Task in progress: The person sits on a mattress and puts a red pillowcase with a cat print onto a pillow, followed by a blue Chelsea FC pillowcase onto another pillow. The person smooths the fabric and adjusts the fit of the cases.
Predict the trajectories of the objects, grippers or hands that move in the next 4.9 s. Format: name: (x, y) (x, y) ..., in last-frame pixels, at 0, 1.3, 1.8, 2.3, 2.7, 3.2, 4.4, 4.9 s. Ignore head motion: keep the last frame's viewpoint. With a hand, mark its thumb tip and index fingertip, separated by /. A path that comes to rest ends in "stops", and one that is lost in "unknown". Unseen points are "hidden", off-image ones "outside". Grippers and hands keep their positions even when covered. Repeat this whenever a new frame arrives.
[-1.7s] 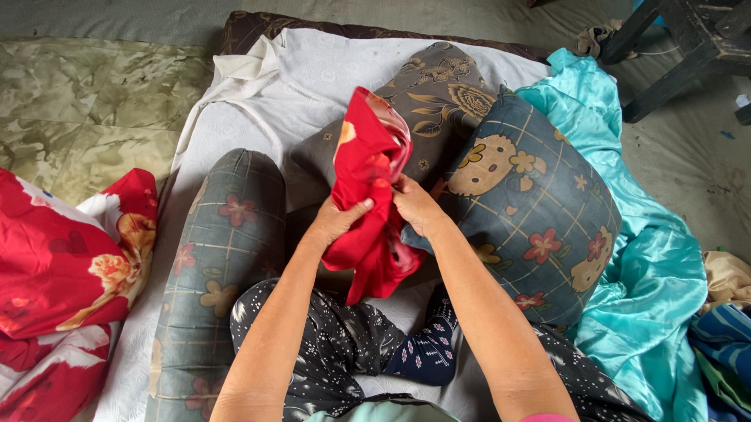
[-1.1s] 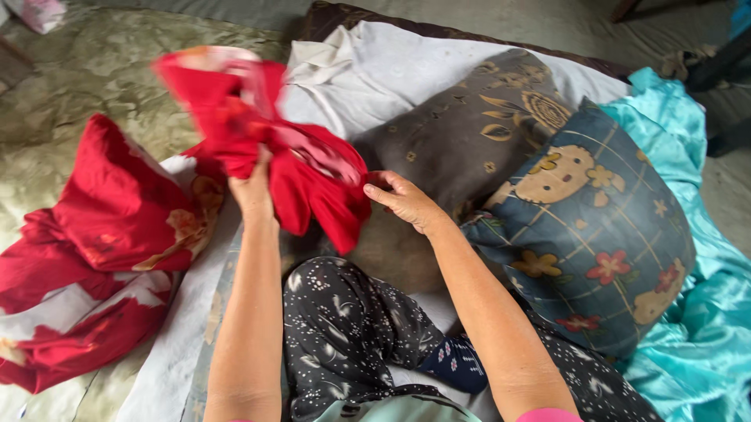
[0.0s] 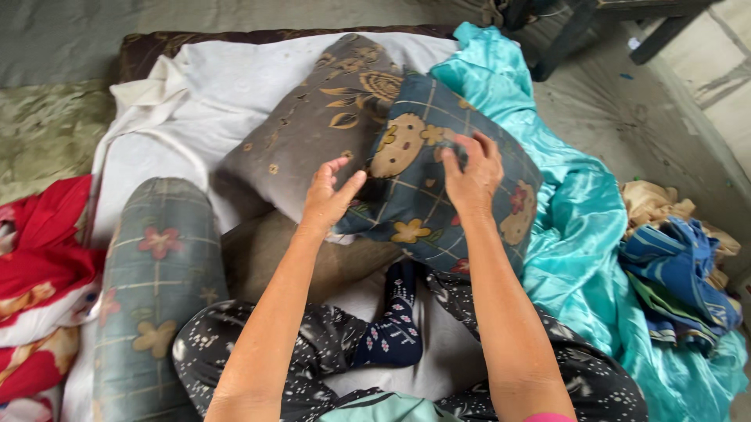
blue plaid cat-print pillow: (452, 176) (325, 205) (322, 203) (323, 193) (310, 194) (308, 204) stops
blue Chelsea FC pillowcase: (671, 260) (671, 260) (671, 260) (671, 260) (671, 260) (671, 260) outside (717, 280)
left hand: (362, 176)/(342, 160) (306, 185)/(282, 150) (307, 186)/(286, 152) (305, 181)/(285, 147) (335, 182)/(307, 148) (513, 218)/(508, 186) (597, 279)/(589, 274) (574, 253)/(582, 253)
right hand: (448, 153)/(459, 140) (354, 161)/(372, 122) (341, 181)/(360, 145) (346, 188)/(365, 156) (389, 207)/(403, 173) (544, 233)/(576, 209) (591, 302)/(595, 290) (591, 271)/(592, 272)

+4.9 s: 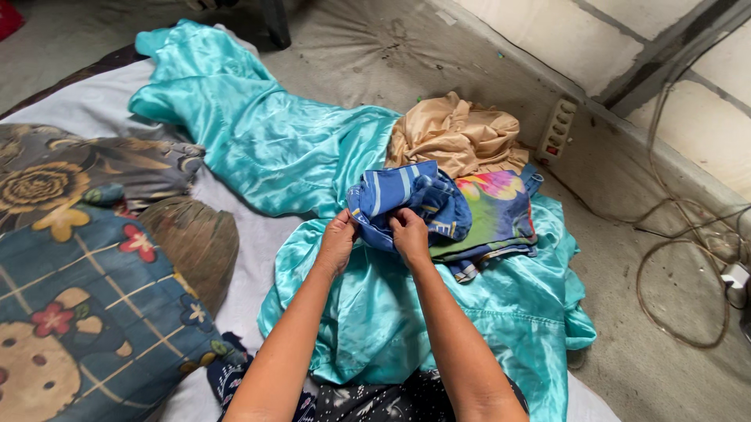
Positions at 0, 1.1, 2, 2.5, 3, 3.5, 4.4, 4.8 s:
blue plaid cat-print pillow: (88, 316) (88, 316) (88, 316) (88, 316) (88, 316) (56, 333) outside outside
blue Chelsea FC pillowcase: (405, 205) (255, 256) (312, 231) (237, 221) (223, 241) (233, 236) (172, 314) (234, 290)
left hand: (358, 214)/(367, 209) (144, 239)/(177, 226) (244, 254)/(205, 241) (89, 249)/(96, 251) outside outside outside (97, 371)/(52, 344)
right hand: (390, 216)/(395, 214) (295, 255)/(305, 209) (344, 223)/(391, 204) (366, 168)/(368, 158) (187, 218)/(194, 201) (122, 266)/(173, 214) (30, 329)/(53, 318) (184, 278)/(195, 254)

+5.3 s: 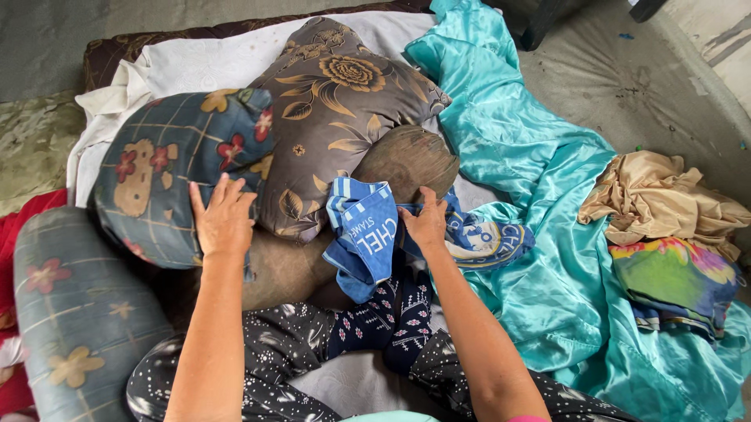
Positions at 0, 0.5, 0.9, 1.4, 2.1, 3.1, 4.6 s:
blue Chelsea FC pillowcase: (411, 234) (418, 242) (416, 240) (435, 243) (421, 258) (421, 258) (490, 240)
brown pillow with gold flowers: (340, 111) (340, 111) (340, 111) (362, 143) (364, 139) (382, 178) (384, 227)
left hand: (254, 222)/(255, 194) (318, 228)/(297, 188) (293, 190)/(267, 169) (283, 175)/(260, 159) (296, 175)/(288, 185) (327, 170)/(289, 154) (426, 170)/(418, 166)
right hand: (399, 211)/(424, 188) (336, 187)/(365, 176) (353, 174)/(351, 171) (434, 165)/(429, 163) (396, 153)/(409, 129) (450, 199)/(448, 174) (487, 214)/(488, 207)

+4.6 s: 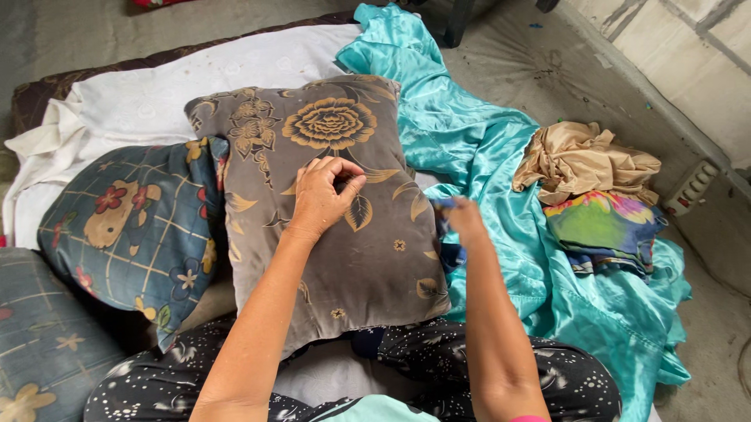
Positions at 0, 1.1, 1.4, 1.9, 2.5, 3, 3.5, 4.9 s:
blue Chelsea FC pillowcase: (448, 232) (302, 125) (267, 143) (277, 168) (261, 202) (267, 214) (276, 210) (357, 34)
left hand: (365, 178)/(357, 176) (197, 137)/(206, 134) (82, 205)/(90, 195) (253, 190)/(193, 153) (148, 198)/(148, 194) (174, 153)/(169, 153) (199, 154)/(187, 139) outside
right hand: (440, 208)/(440, 202) (429, 198)/(425, 185) (383, 166)/(386, 134) (379, 158)/(382, 168) (350, 169)/(362, 142) (318, 199)/(319, 189) (302, 157)/(306, 152) outside

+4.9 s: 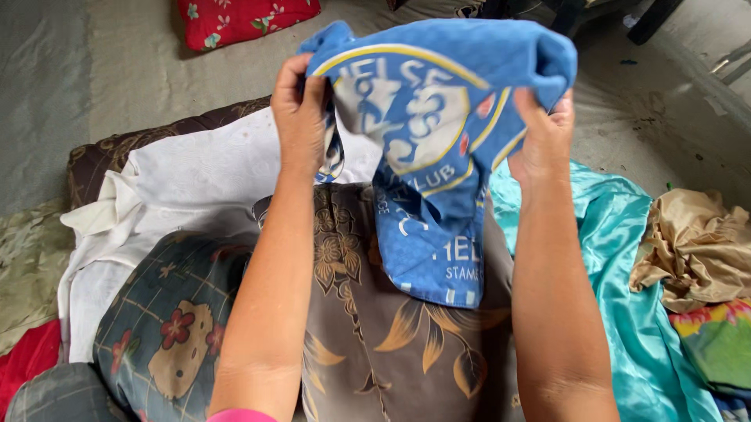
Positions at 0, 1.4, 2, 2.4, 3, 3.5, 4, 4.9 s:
blue Chelsea FC pillowcase: (434, 141) (378, 165) (359, 220) (384, 277) (374, 283) (350, 278) (355, 292) (365, 287)
left hand: (324, 73)/(324, 66) (295, 169)/(302, 159) (315, 242)/(291, 226) (291, 319)/(291, 313) (261, 241)/(268, 241) (232, 267)/(210, 262) (278, 272)/(278, 269) (259, 245)/(273, 250)
right hand: (513, 96)/(527, 70) (457, 152)/(447, 125) (424, 205)/(438, 187) (477, 267)/(474, 271) (478, 188)/(478, 190) (475, 195)/(474, 200) (463, 211)/(455, 180) (456, 189)/(449, 190)

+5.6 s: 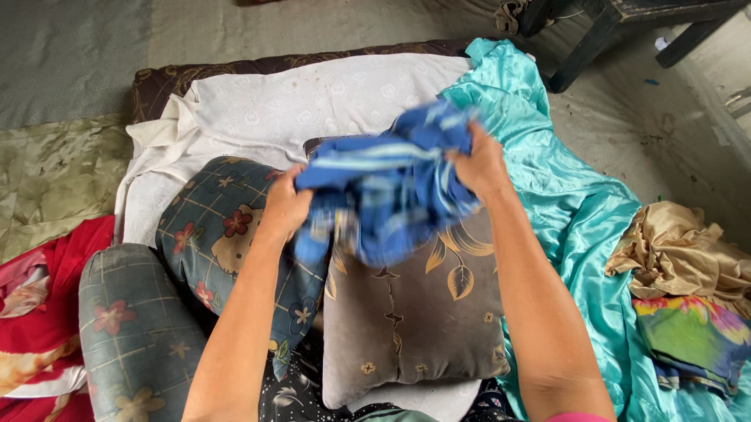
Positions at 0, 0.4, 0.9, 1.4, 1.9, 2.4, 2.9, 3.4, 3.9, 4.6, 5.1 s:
blue Chelsea FC pillowcase: (387, 185) (409, 92) (385, 184) (375, 189) (387, 194) (389, 193) (386, 201) (393, 191) (390, 186) (382, 79) (388, 113)
left hand: (313, 185)/(314, 170) (311, 170)/(310, 153) (306, 223)/(301, 229) (340, 215)/(335, 207) (353, 222)/(350, 205) (364, 230)/(361, 206) (379, 236)/(370, 223) (346, 188)/(358, 188) (338, 212)/(336, 160) (368, 93)/(332, 49) (344, 131)/(338, 123)
right hand: (449, 154)/(459, 125) (449, 148)/(467, 107) (505, 162)/(509, 164) (441, 196)/(451, 188) (427, 206)/(430, 198) (450, 193)/(456, 181) (446, 225)/(450, 195) (447, 191)/(469, 154) (465, 197)/(461, 149) (442, 95)/(467, 76) (446, 136)/(465, 119)

